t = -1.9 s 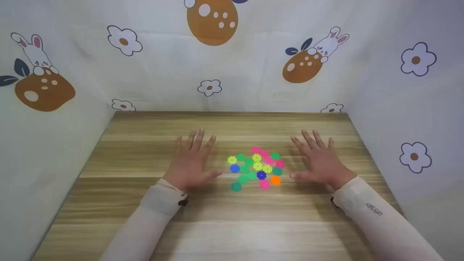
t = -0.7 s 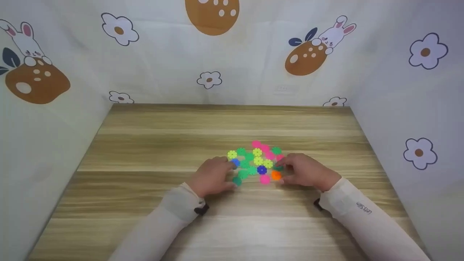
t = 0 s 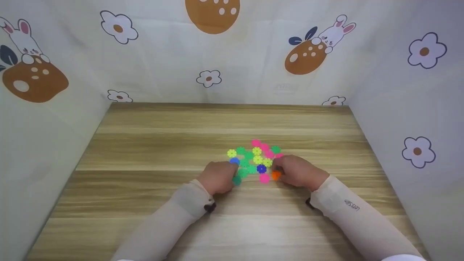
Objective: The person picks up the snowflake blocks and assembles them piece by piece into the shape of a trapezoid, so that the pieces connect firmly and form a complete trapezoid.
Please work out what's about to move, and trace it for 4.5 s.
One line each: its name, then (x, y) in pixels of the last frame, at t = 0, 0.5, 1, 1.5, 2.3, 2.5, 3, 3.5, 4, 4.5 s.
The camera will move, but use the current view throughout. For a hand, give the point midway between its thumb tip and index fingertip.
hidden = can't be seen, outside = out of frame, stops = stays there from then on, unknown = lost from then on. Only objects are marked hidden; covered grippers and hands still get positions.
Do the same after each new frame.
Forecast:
dark green snowflake block: (236, 180) (238, 180) (240, 185) (241, 186) (251, 171) stops
orange snowflake block: (276, 175) (276, 175) (276, 178) (275, 178) (261, 172) (262, 173) stops
left hand: (229, 183) (231, 182) (235, 186) (235, 187) (248, 176) stops
right hand: (274, 178) (275, 178) (273, 182) (269, 183) (256, 175) stops

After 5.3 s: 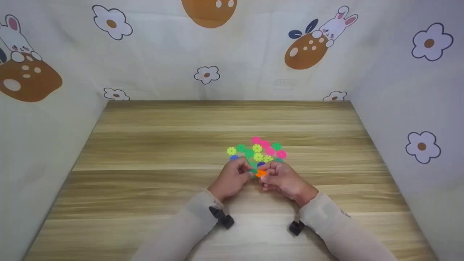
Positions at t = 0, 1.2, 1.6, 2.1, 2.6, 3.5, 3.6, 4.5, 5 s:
right hand: (257, 176) (261, 178) (261, 181) (262, 183) (263, 182) (267, 176) (267, 174) (264, 172) (262, 170)

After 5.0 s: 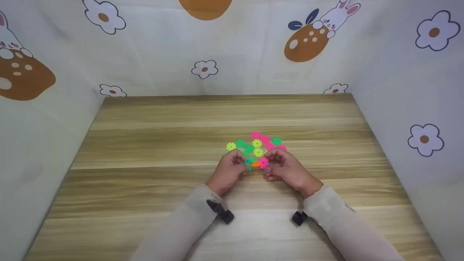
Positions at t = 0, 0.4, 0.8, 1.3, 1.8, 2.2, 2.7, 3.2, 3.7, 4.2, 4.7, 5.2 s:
dark blue snowflake block: (263, 162) (263, 162) (266, 167) (267, 172) (270, 165) (271, 160) (270, 159) stops
right hand: (262, 166) (261, 167) (263, 171) (265, 175) (267, 167) (267, 162) (266, 162) (265, 164) (264, 164) (272, 154) (273, 158) (275, 164)

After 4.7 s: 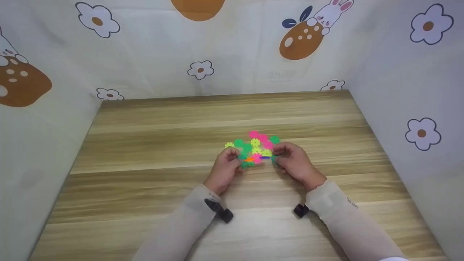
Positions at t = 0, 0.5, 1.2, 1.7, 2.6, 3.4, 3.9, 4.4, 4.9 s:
dark green snowflake block: (242, 157) (243, 158) (242, 157) (243, 158) (244, 159) hidden hidden (237, 181) (237, 182)
pink snowflake block: (256, 159) (257, 158) (256, 157) (257, 160) (257, 160) (247, 164) (246, 165) (244, 168) (243, 171)
dark blue snowflake block: (265, 157) (265, 158) (265, 157) (265, 158) (265, 157) (255, 161) (252, 161) (246, 155) (247, 156)
dark green snowflake block: (275, 159) (276, 160) (273, 155) (272, 157) (270, 154) (260, 157) (257, 155) (248, 151) (250, 153)
left hand: (239, 160) (239, 160) (238, 160) (239, 162) (240, 164) (251, 162) (251, 158) (245, 153) (246, 154)
right hand: (271, 156) (274, 162) (271, 155) (270, 156) (269, 155) (261, 157) (261, 154) (280, 147) (279, 156)

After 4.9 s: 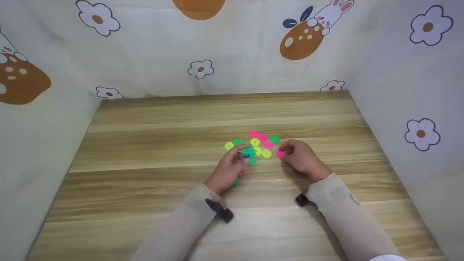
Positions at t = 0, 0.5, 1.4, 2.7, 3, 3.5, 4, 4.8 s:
pink snowflake block: (281, 154) (275, 159) (262, 155) stops
right hand: (279, 156) (272, 160) (259, 157) (259, 159) stops

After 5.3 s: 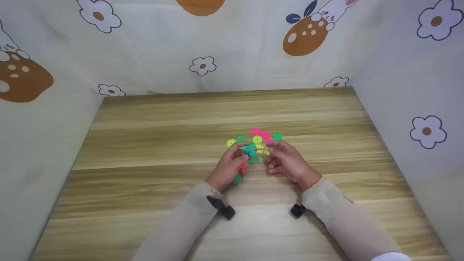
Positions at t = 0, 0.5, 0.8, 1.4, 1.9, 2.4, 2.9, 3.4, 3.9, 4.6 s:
yellow snowflake block: (267, 152) (267, 156) (268, 158) (268, 163) (268, 168) (265, 152) stops
right hand: (264, 150) (264, 158) (264, 162) (264, 165) (265, 170) (264, 153) stops

